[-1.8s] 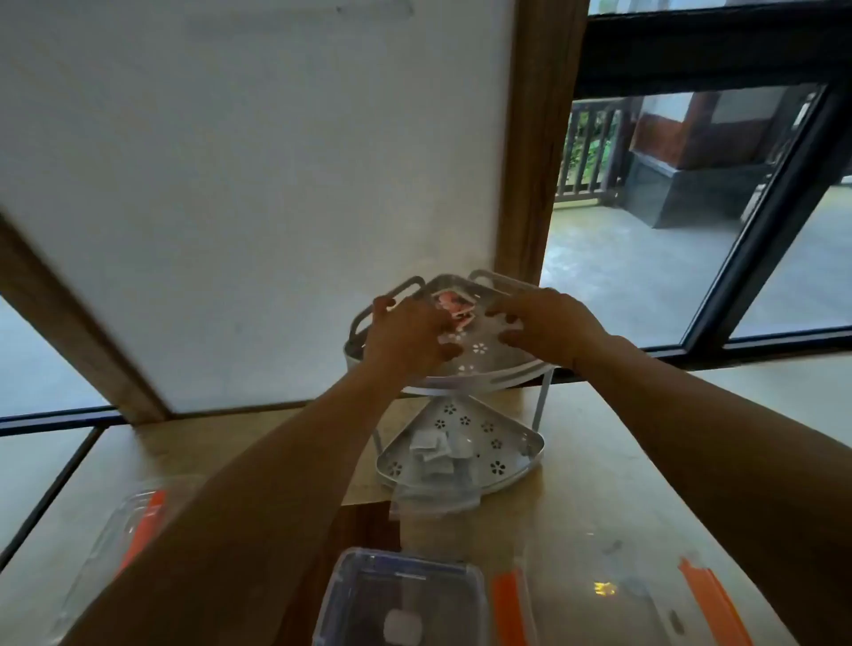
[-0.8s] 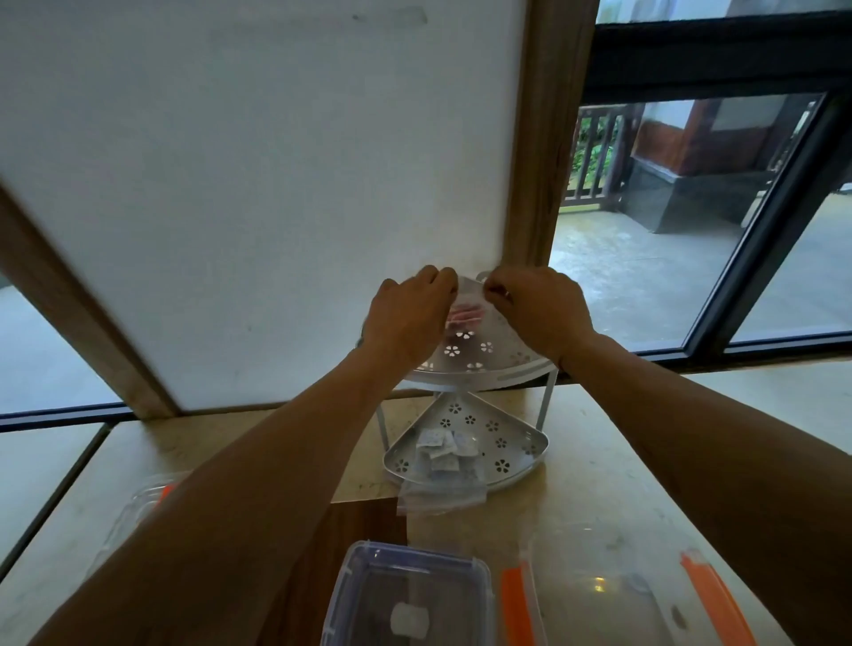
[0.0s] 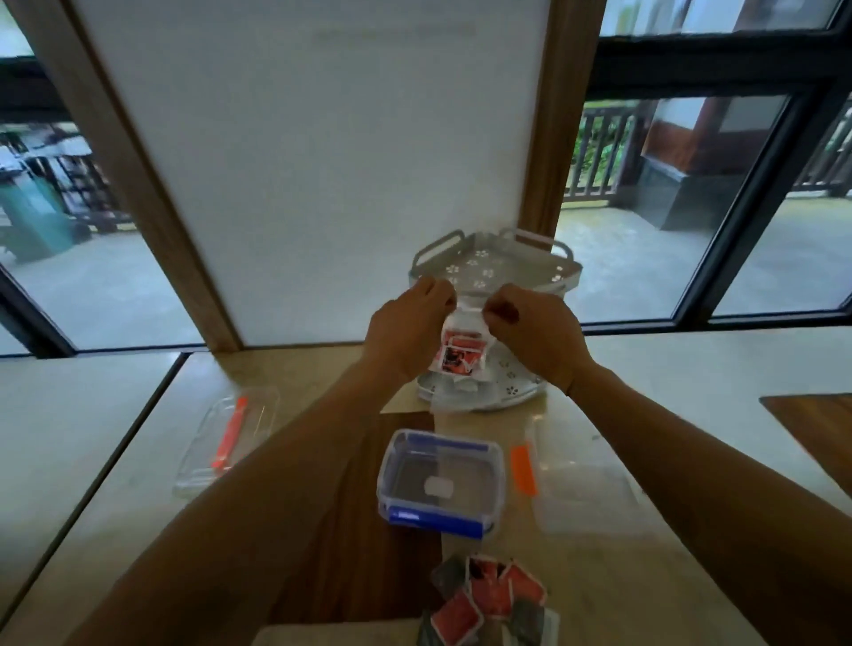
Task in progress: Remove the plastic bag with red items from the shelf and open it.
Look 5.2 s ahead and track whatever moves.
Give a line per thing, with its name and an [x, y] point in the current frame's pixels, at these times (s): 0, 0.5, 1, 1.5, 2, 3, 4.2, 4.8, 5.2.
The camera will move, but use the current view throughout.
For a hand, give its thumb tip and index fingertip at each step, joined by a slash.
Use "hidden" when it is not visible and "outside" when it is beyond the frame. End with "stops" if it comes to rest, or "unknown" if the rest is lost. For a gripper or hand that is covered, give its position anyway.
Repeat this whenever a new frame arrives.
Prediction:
small clear plastic bag: [465, 341] [423, 550] [386, 615] [388, 612] [389, 599] [392, 620] [383, 566] [387, 546] [386, 495]
bunch of red packets: [462, 354] [424, 565] [385, 613] hidden hidden [392, 641] [392, 588] [395, 552] [385, 506]
left hand: [443, 310]/[447, 305] [411, 561]/[408, 529] [374, 601]/[378, 584] [385, 572]/[383, 594] [393, 578]/[390, 592] [397, 588]/[396, 598] [378, 532]/[372, 547] [356, 518]/[369, 528] [366, 511]/[382, 507]
right hand: [488, 311]/[488, 313] [438, 539]/[438, 536] [395, 610]/[398, 607] [385, 593]/[390, 591] [390, 583]/[392, 577] [400, 583]/[404, 609] [371, 543]/[380, 544] [382, 508]/[389, 514] [397, 465]/[398, 464]

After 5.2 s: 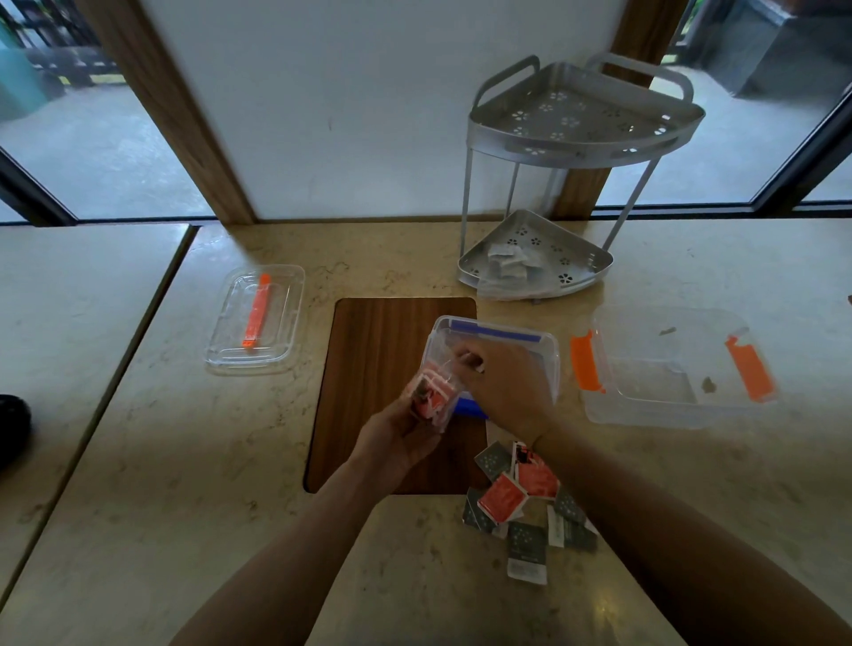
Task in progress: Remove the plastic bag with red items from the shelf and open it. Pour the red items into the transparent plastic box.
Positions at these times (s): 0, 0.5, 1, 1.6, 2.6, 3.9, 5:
small clear plastic bag: [437, 386] [450, 365] [456, 361] [464, 343] [470, 326] [735, 516] outside
bunch of red packets: [431, 396] [436, 373] [449, 374] [463, 361] [482, 377] stops
left hand: [415, 401]/[428, 397] [417, 377]/[418, 369] [430, 351]/[431, 348] [453, 317]/[451, 309] [434, 300]/[437, 298] [716, 453]/[711, 430] outside
right hand: [452, 356]/[452, 355] [479, 352]/[480, 365] [479, 361]/[485, 374] [471, 361]/[477, 374] [497, 339]/[493, 353] [727, 464]/[723, 429] outside

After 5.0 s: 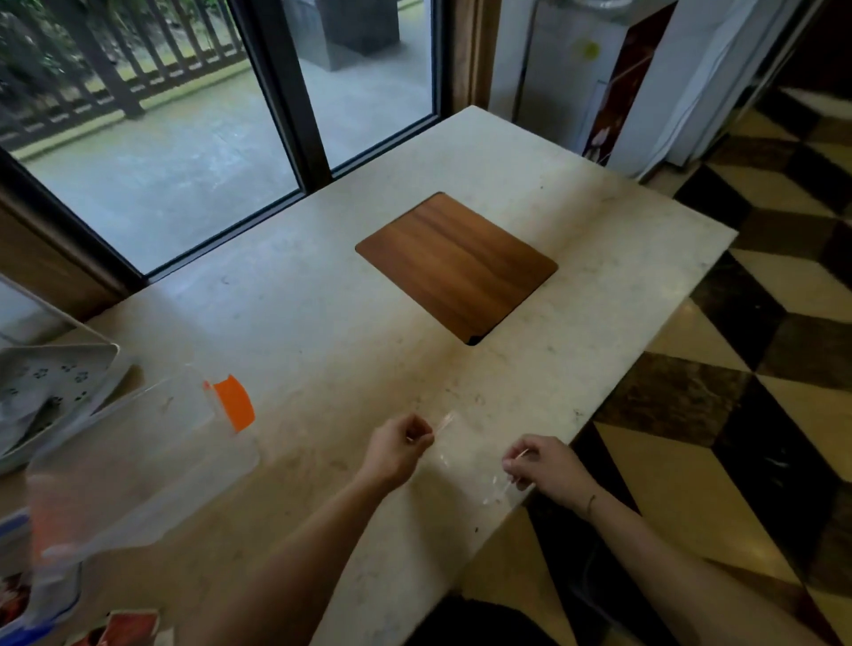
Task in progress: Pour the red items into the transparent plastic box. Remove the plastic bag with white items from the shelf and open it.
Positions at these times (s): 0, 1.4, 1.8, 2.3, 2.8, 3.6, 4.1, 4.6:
large clear zip bag: [16, 424] [16, 424] [16, 424] [16, 424] [16, 424] [16, 424] [3, 447] outside
left hand: [430, 435]/[430, 438] [397, 432]/[378, 387] [257, 479]/[228, 423] outside outside outside outside outside
right hand: [506, 464]/[508, 466] [450, 437]/[466, 388] [313, 453]/[325, 387] [61, 587]/[75, 500] outside outside [18, 476]/outside outside

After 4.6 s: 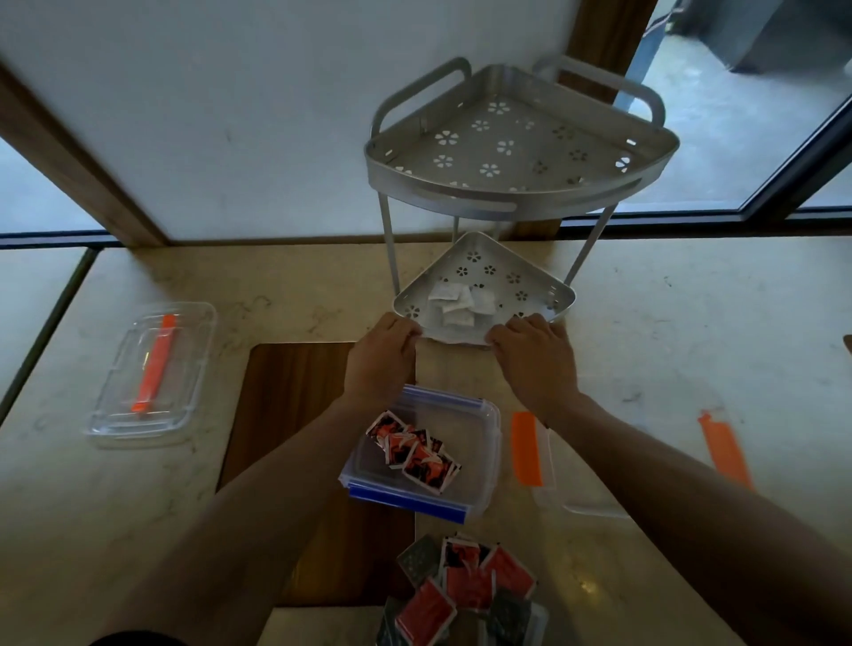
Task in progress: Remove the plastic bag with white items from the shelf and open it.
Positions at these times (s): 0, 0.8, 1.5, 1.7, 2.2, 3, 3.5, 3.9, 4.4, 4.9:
large clear zip bag: [455, 316] [458, 376] [455, 542] [489, 577] outside outside outside outside outside outside
bunch of white packets: [459, 304] [447, 385] [452, 534] [480, 554] outside outside outside outside outside outside
left hand: [414, 336]/[418, 334] [410, 364]/[404, 343] [389, 534]/[386, 519] [426, 581]/[420, 566] outside outside outside outside outside outside
right hand: [503, 348]/[497, 343] [518, 357]/[516, 348] [530, 545]/[525, 529] [570, 592]/[563, 571] outside outside outside outside outside outside

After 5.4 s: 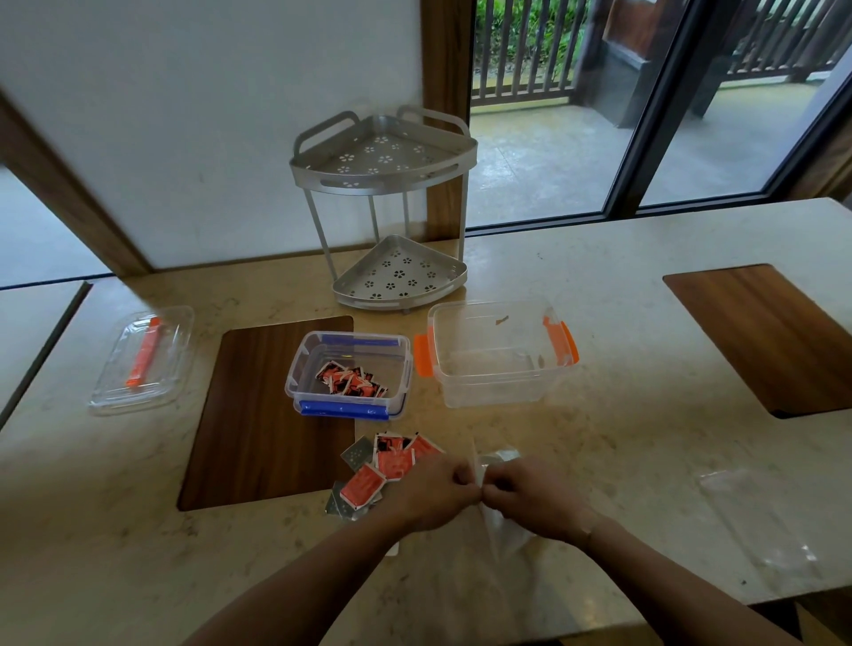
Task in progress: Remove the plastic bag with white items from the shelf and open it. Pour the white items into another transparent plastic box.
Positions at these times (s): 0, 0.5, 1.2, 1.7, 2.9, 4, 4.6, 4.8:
large clear zip bag: [499, 506] [504, 505] [499, 480] [454, 456] [438, 375] [452, 356] [466, 326] [471, 325]
bunch of white packets: [507, 533] [512, 527] [504, 487] [457, 483] [445, 398] [440, 381] [499, 374] [499, 374]
left hand: [482, 484]/[477, 492] [483, 478]/[471, 488] [463, 452]/[445, 460] [474, 421]/[472, 436] [415, 405]/[430, 406] [398, 362]/[398, 362] [427, 307]/[425, 307] [426, 304]/[425, 305]
right hand: [483, 489]/[492, 506] [491, 482]/[509, 498] [545, 453]/[567, 465] [474, 426]/[489, 415] [476, 319]/[474, 307] [492, 337]/[497, 338] [502, 333]/[504, 334] [505, 330]/[506, 328]

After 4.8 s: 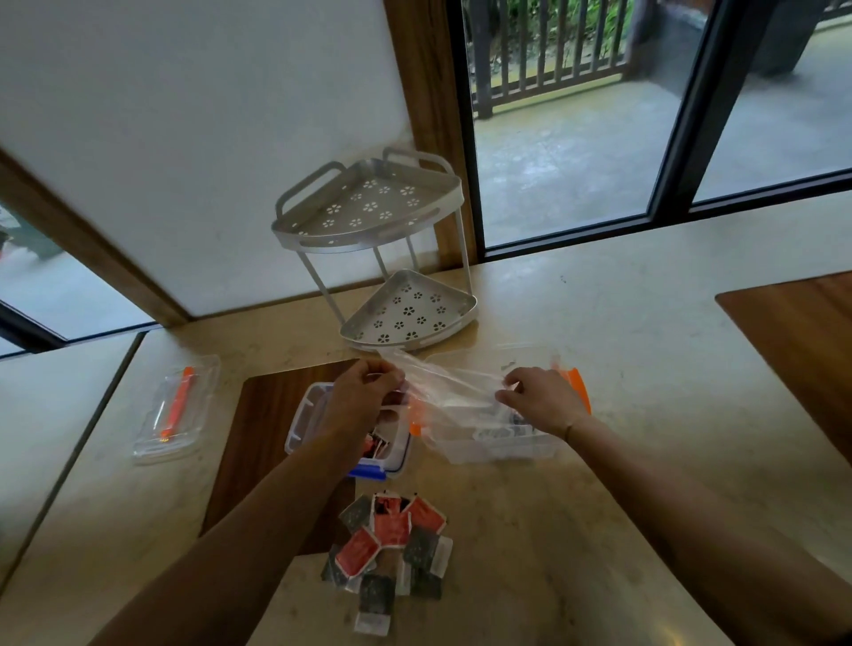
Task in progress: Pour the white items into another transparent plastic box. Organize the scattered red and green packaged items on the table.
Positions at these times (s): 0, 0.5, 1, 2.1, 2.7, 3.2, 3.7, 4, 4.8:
large clear zip bag: [449, 393] [436, 396] [459, 463] [742, 613] [723, 633] [737, 634] [719, 625] stops
left hand: [397, 374]/[399, 372] [371, 432]/[371, 430] [393, 512]/[398, 501] [705, 525]/[702, 526] [667, 532]/[661, 532] [675, 524]/[667, 514] [674, 535]/[646, 497] [575, 536]/[549, 489] [328, 555]/[322, 517]
right hand: [498, 389]/[503, 382] [496, 377]/[506, 384] [521, 451]/[544, 442] outside outside outside [796, 620]/[811, 581] [676, 567]/[688, 504] [403, 552]/[421, 500]

